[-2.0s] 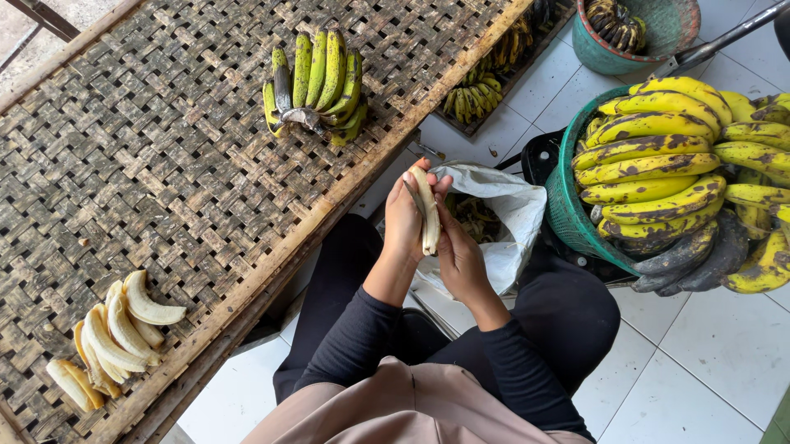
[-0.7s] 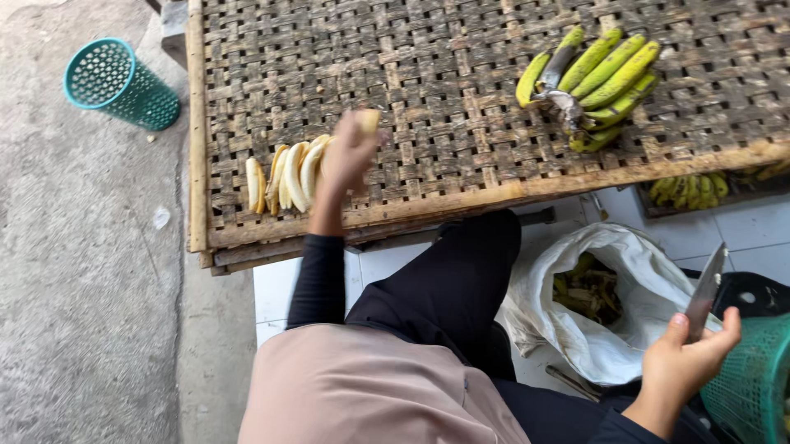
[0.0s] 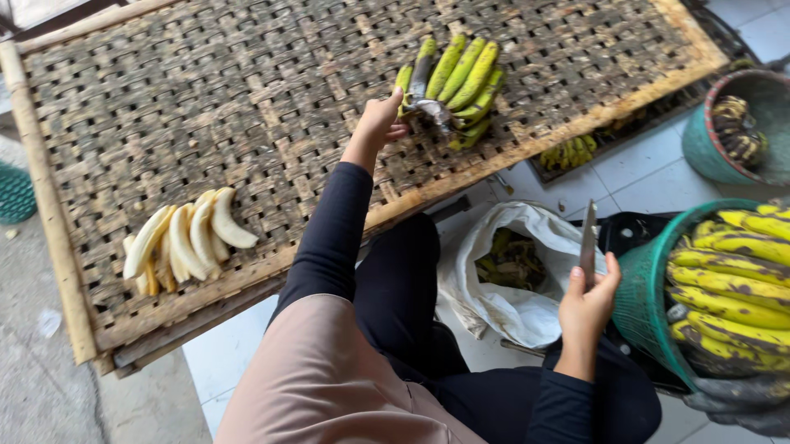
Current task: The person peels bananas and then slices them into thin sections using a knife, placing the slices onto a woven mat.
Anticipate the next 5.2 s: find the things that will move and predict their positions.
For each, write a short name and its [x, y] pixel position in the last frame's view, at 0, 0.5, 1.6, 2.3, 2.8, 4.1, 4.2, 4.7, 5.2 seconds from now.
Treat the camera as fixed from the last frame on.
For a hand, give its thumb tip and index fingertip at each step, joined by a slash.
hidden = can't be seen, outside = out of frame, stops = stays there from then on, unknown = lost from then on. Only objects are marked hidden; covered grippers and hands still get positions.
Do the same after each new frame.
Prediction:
kitchen knife: [588, 247] [588, 251] [557, 249] [584, 271] [540, 286] [598, 266] [600, 265] [622, 276] [607, 271]
yellow-green banana: [402, 84] [363, 78] [550, 240] [561, 264] [533, 203] [544, 244] [541, 245] [520, 248] [551, 287]
banana peel: hidden hidden hidden hidden hidden [555, 262] [554, 260] [577, 274] hidden
left hand: [403, 93]/[404, 107] [386, 91]/[355, 80] [529, 250]/[543, 222] [552, 259]/[581, 250] [512, 197]/[529, 182] [541, 244]/[547, 222] [535, 242]/[544, 222] [522, 235]/[536, 226] [542, 250]/[566, 259]
right hand: [576, 269]/[612, 255] [577, 272]/[611, 257] [556, 269]/[584, 237] [605, 265]/[574, 269] [546, 263]/[537, 275] [581, 260]/[568, 263] [581, 260]/[568, 263] [599, 276]/[586, 285] [587, 267]/[578, 260]

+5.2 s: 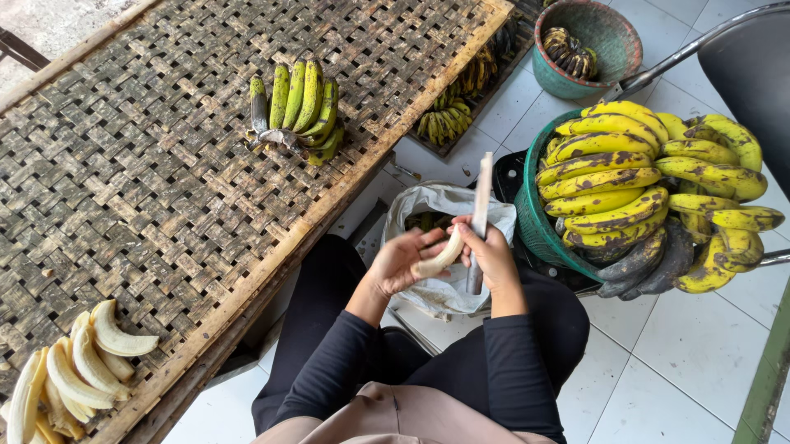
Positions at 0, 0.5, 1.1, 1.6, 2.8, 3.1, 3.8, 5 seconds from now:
kitchen knife: [479, 222] [459, 234] [387, 243] [390, 243] [403, 216] [406, 230] [460, 204] [471, 215]
yellow-green banana: [441, 257] [387, 213] [370, 206] [370, 206] [412, 241] [389, 245] [14, 402] [55, 384]
dark-spotted green banana: [327, 147] [327, 147] [327, 147] [327, 147] [327, 147] [327, 147] [327, 147] [347, 133]
left hand: [420, 230]/[445, 227] [365, 182]/[374, 166] [342, 171]/[358, 156] [342, 173]/[361, 156] [392, 200]/[415, 191] [366, 209]/[401, 194] [76, 342]/[56, 331] [341, 156]/[343, 122]
right hand: [461, 227]/[455, 223] [431, 244]/[427, 233] [402, 268]/[399, 228] [405, 265]/[400, 227] [420, 247]/[421, 211] [417, 253]/[420, 212] [469, 233]/[487, 207] [472, 238]/[494, 211]

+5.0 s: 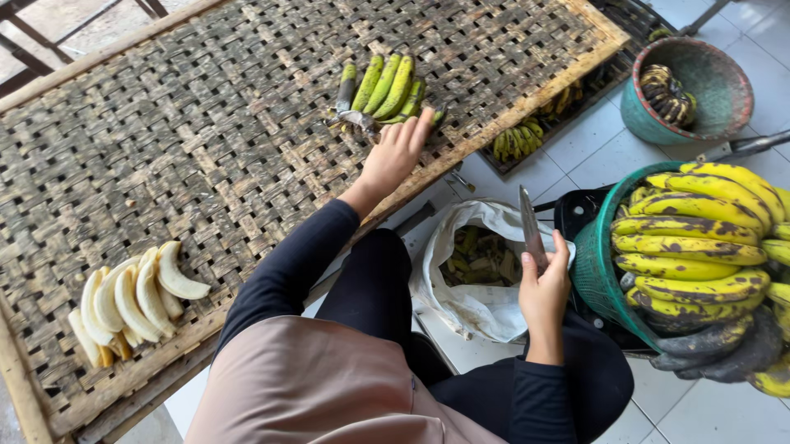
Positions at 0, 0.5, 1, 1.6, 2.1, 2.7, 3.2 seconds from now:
kitchen knife: [532, 232] [536, 262] [510, 246] [505, 246] [514, 244] [529, 266] [510, 257]
dark-spotted green banana: [422, 121] [458, 174] [480, 242] [473, 237] [480, 249] [485, 261] [444, 208]
left hand: [411, 143]/[423, 110] [452, 193]/[453, 165] [469, 245]/[495, 225] [470, 246]/[488, 228] [480, 259]/[506, 241] [484, 276]/[499, 253] [433, 205]/[440, 182]
right hand: [526, 256]/[558, 233] [539, 258]/[540, 231] [519, 275]/[520, 240] [510, 266]/[514, 242] [520, 257]/[512, 261] [550, 255]/[511, 266] [520, 242]/[500, 250]

